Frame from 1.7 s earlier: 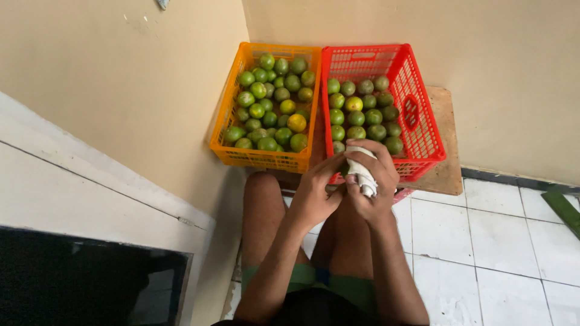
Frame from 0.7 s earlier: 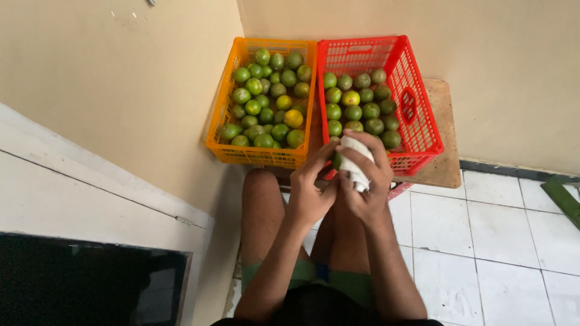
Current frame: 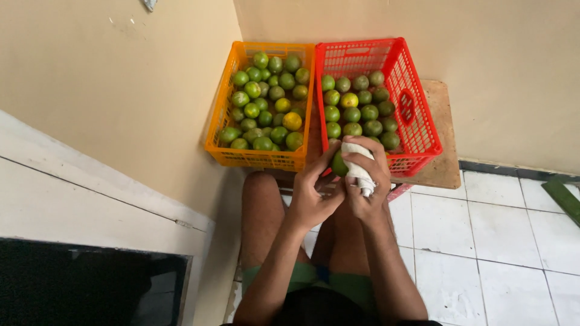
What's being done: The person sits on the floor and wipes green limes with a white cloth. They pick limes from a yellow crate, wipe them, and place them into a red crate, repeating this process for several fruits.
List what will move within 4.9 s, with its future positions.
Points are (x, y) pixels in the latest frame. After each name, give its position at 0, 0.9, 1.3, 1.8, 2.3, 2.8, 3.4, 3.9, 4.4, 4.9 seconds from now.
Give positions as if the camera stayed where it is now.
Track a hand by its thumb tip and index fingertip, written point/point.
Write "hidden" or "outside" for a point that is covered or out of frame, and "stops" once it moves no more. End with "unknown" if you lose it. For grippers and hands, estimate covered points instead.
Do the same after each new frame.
green lime: (341, 164) (336, 165) (344, 168) (337, 164) (335, 161) (338, 161) (345, 166) (345, 175) (337, 164) (341, 164)
left hand: (347, 182)/(340, 142) (340, 182)/(336, 150) (355, 186)/(345, 152) (346, 173)/(334, 142) (347, 170)/(335, 137) (346, 171)/(337, 137) (347, 179)/(336, 147) (346, 190)/(345, 159) (339, 178)/(334, 147) (344, 181)/(332, 148)
right hand: (347, 177)/(343, 153) (333, 185)/(333, 157) (356, 173)/(347, 149) (341, 169)/(337, 149) (337, 167)/(333, 146) (342, 162)/(337, 142) (364, 172)/(346, 144) (359, 168)/(346, 147) (341, 171)/(346, 146) (355, 162)/(346, 139)

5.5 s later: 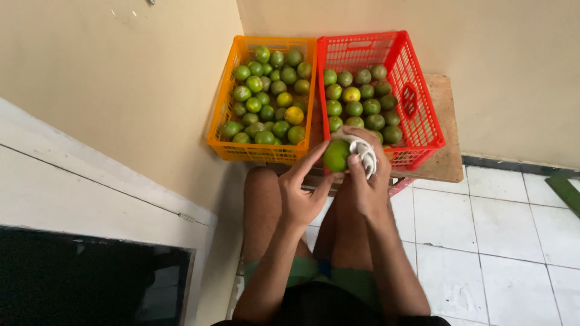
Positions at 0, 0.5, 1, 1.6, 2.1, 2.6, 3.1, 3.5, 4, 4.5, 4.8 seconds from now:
green lime: (337, 156) (342, 167) (338, 168) (347, 168) (347, 167) (338, 163) (336, 158) (340, 167) (339, 168) (337, 170) (334, 160)
white cloth: (361, 151) (364, 160) (357, 162) (368, 161) (367, 164) (358, 159) (358, 157) (360, 162) (357, 168) (356, 173) (353, 160)
left hand: (336, 169)/(326, 140) (345, 182)/(335, 151) (339, 181)/(341, 151) (350, 183)/(350, 154) (348, 182)/(349, 154) (339, 177)/(336, 145) (339, 173)/(330, 141) (341, 177)/(344, 150) (338, 181)/(340, 154) (341, 183)/(341, 156) (338, 177)/(332, 144)
right hand: (354, 155)/(347, 134) (355, 160)/(345, 141) (341, 168)/(338, 146) (360, 164)/(352, 141) (350, 175)/(355, 146) (346, 175)/(346, 138) (351, 171)/(348, 134) (346, 170)/(350, 137) (340, 183)/(341, 151) (335, 189)/(339, 159) (336, 164)/(343, 137)

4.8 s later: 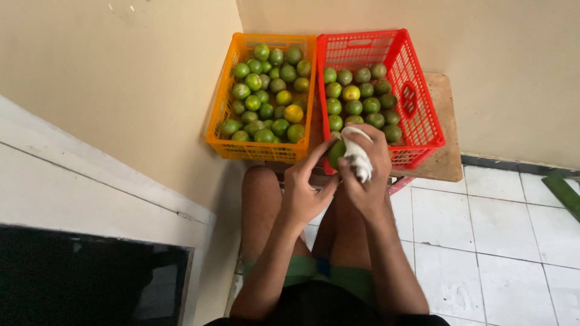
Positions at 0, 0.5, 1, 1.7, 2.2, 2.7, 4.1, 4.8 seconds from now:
green lime: (337, 154) (332, 150) (332, 166) (335, 163) (328, 153) hidden (374, 156) (371, 156)
white cloth: (357, 154) (355, 145) (349, 157) (356, 176) (360, 162) (346, 166) (407, 144) (396, 151)
left hand: (341, 171)/(336, 138) (339, 166)/(322, 142) (343, 181)/(332, 153) (346, 180)/(333, 148) (314, 155)/(327, 146) (344, 170)/(335, 137) (367, 170)/(360, 138) (386, 175)/(375, 132)
right hand: (339, 158)/(347, 130) (348, 147)/(337, 129) (341, 170)/(333, 139) (334, 203)/(339, 165) (351, 176)/(356, 139) (324, 177)/(326, 155) (393, 140)/(387, 123) (397, 153)/(371, 135)

